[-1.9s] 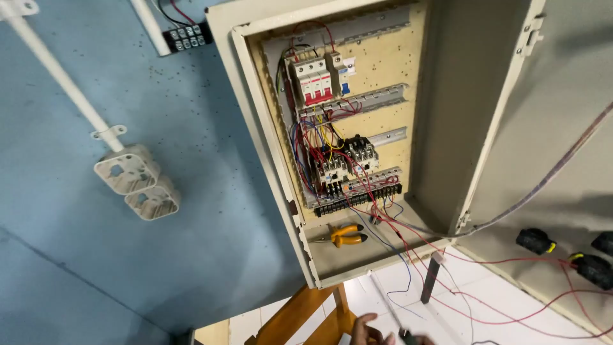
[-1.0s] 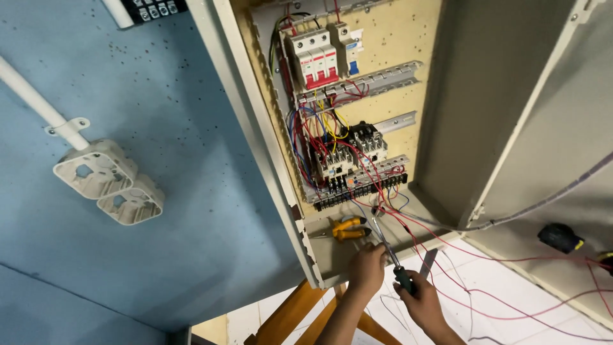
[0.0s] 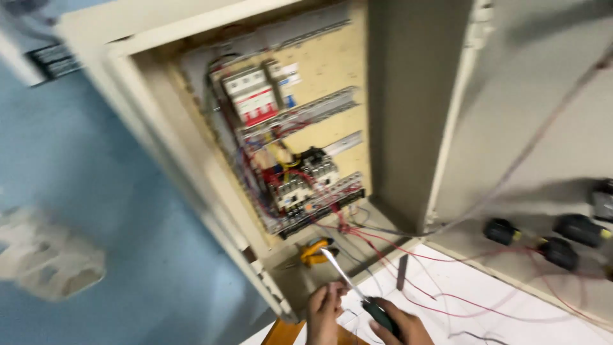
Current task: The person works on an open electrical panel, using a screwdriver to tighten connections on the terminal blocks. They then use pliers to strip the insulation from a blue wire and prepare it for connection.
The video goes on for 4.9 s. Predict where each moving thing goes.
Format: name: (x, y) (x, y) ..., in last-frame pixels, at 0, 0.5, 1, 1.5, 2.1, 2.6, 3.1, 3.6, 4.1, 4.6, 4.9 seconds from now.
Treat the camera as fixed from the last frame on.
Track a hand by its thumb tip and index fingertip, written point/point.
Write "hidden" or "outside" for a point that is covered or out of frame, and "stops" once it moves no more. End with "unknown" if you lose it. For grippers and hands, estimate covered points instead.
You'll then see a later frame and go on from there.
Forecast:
green-handled screwdriver: (364, 300) (360, 270) (370, 286) (379, 296) (347, 273) (322, 223) stops
long blue wire: hidden hidden (323, 325) (342, 338) outside (273, 295) (272, 290) (273, 288) (272, 293) stops
left hand: (334, 283)/(347, 285) (314, 253)/(323, 253) (312, 291)/(314, 286) (346, 324)/(356, 325) (293, 243)/(293, 235) (260, 180)/(262, 175) (261, 178)/(264, 176) (263, 178)/(266, 176) (265, 177)/(267, 179) stops
right hand: (371, 323)/(371, 304) (362, 298)/(367, 281) (369, 311)/(373, 304) (372, 307)/(376, 303) (352, 297)/(354, 273) (331, 253)/(336, 230) (330, 245)/(335, 226) (330, 246)/(333, 227) (331, 247)/(335, 227) (330, 245)/(335, 225) (330, 243)/(334, 222)

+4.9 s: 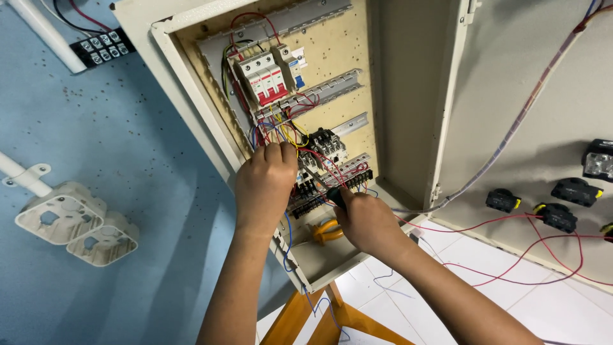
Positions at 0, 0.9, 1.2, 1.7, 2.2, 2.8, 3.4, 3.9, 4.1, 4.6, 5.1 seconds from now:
green-handled screwdriver: (330, 191) (339, 243) (342, 242) (385, 253) (385, 210) (364, 307) (313, 244) (305, 239) stops
long blue wire: (288, 251) (286, 257) (288, 256) (311, 285) (318, 295) (332, 344) outside (349, 328) (348, 306) (344, 340) (349, 338)
short blue wire: (376, 245) (376, 245) (376, 245) (376, 245) (376, 245) (376, 245) (376, 245) (376, 245) (336, 214) (331, 214) (351, 237)
left hand: (281, 149)/(281, 150) (287, 153)/(289, 155) (286, 152)/(289, 156) (313, 247)/(311, 241) (320, 260)/(319, 256) (328, 317)/(323, 311) outside/(332, 344) (347, 304)/(349, 304) (347, 289)/(351, 291) (330, 247)/(332, 248) (341, 259)/(345, 262)
right hand: (338, 212)/(343, 194) (348, 258)/(345, 256) (351, 259)/(348, 256) (396, 276)/(396, 257) (404, 225)/(408, 228) (382, 322)/(381, 308) (343, 254)/(330, 243) (349, 236)/(347, 221) (342, 221)/(347, 220) (340, 224)/(341, 223) (373, 264)/(367, 246)

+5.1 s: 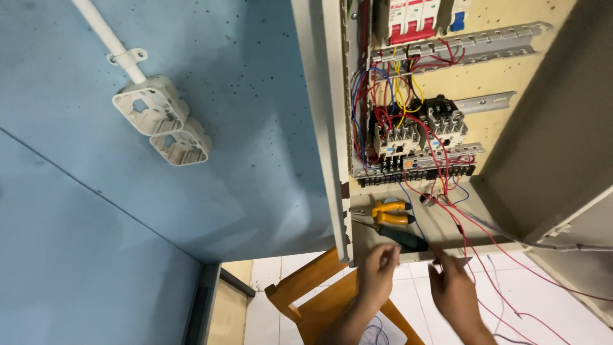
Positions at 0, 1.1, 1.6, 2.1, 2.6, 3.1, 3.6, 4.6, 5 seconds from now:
long blue wire: (377, 329) (363, 338) (367, 338) (380, 340) (377, 323) (385, 266) (385, 268) (381, 265) (379, 264)
short blue wire: (421, 233) (415, 227) (415, 229) (405, 267) (399, 259) (390, 243) (386, 241) (387, 250) (390, 248)
left hand: (399, 251)/(401, 255) (349, 334)/(353, 330) (358, 333)/(361, 332) (400, 261)/(394, 252) (391, 222)/(393, 222) (385, 201)/(383, 202) (383, 188)/(382, 188) (377, 191)/(377, 191) (390, 187)/(387, 188)
right hand: (431, 267)/(432, 246) (417, 232)/(415, 229) (418, 241)/(417, 239) (411, 331)/(404, 335) (411, 257)/(410, 252) (390, 186)/(390, 188) (388, 186)/(387, 187) (386, 187)/(387, 189) (389, 196)/(386, 194)

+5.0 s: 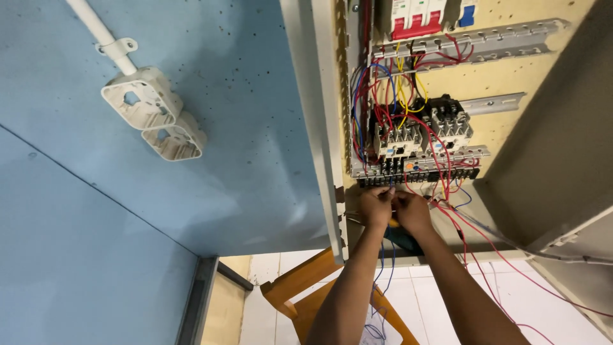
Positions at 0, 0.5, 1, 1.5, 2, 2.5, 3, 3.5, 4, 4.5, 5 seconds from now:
yellow-handled long-nose pliers: (394, 219) (394, 219) (393, 219) (394, 216) (410, 217) (424, 222) (411, 209) (404, 203) (400, 199) (391, 214) (405, 225)
long blue wire: (380, 268) (382, 269) (382, 271) (382, 269) (379, 270) (380, 274) (380, 274) (381, 274) (381, 272) (385, 281) (393, 287)
short blue wire: (393, 254) (395, 255) (394, 258) (400, 259) (402, 257) (402, 255) (402, 256) (403, 255) (403, 256) (409, 266) (416, 265)
left hand: (395, 189)/(391, 190) (391, 189)/(389, 188) (391, 191)/(388, 192) (392, 192)/(388, 193) (391, 191)/(390, 195) (389, 195)/(386, 195) (391, 200)/(386, 199) (391, 201)/(387, 200) (393, 203)/(388, 200) (382, 214)/(383, 213) (388, 213)/(391, 212)
right hand: (393, 199)/(390, 196) (394, 232)/(399, 213) (395, 232)/(395, 210) (396, 235)/(403, 220) (403, 228)/(419, 228) (429, 239)/(431, 232) (418, 225)/(417, 213) (409, 223)/(410, 211) (397, 217)/(401, 206) (393, 229)/(399, 219) (402, 233)/(411, 228)

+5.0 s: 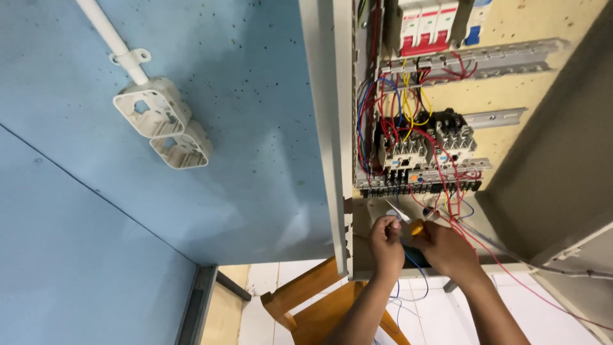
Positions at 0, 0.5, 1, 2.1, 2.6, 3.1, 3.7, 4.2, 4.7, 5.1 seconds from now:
yellow-handled long-nose pliers: (417, 227) (424, 235) (449, 240) (449, 240) (419, 240) (421, 240) outside outside outside outside
long blue wire: (399, 292) (403, 294) (402, 286) (399, 286) (372, 303) (355, 295) (357, 301) (356, 339) outside outside
left hand: (394, 220)/(397, 219) (401, 220)/(406, 221) (400, 221)/(404, 219) (407, 319)/(409, 320) (371, 339)/(377, 332) outside/(351, 344) outside outside outside outside
right hand: (409, 239)/(417, 234) (419, 241)/(428, 239) (400, 193)/(398, 191) (413, 266)/(410, 281) (413, 238)/(429, 233) (426, 237)/(434, 228) (416, 333)/(405, 338) outside outside outside

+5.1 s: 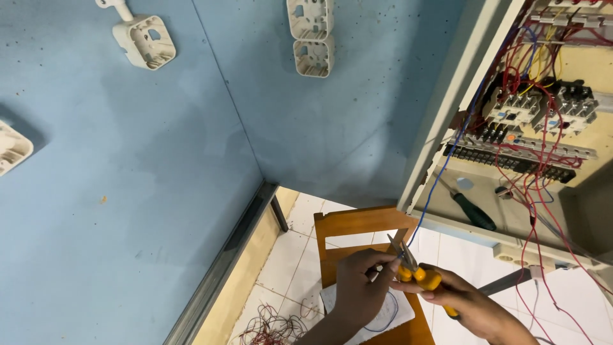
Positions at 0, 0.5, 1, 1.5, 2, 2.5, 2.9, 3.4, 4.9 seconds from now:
yellow-handled long-nose pliers: (419, 274) (414, 268) (409, 268) (409, 270) (414, 271) (415, 272) (414, 266) (421, 258) (422, 245)
long blue wire: (418, 228) (416, 226) (413, 223) (407, 224) (410, 223) (411, 222) (418, 219) (425, 215) (444, 209)
left hand: (397, 261)/(400, 263) (395, 259)/(397, 261) (391, 260)/(393, 263) (386, 264)/(388, 269) (391, 265)/(393, 271) (388, 270)/(391, 280) (391, 262)/(394, 267) (406, 252)/(410, 258) (405, 241)/(408, 244)
right hand: (423, 294)/(407, 280) (416, 290)/(400, 270) (413, 287)/(399, 278) (407, 288)/(417, 290) (412, 290)/(404, 269) (416, 288)/(423, 284) (416, 283)/(411, 274) (416, 274)/(412, 277) (411, 245)/(413, 239)

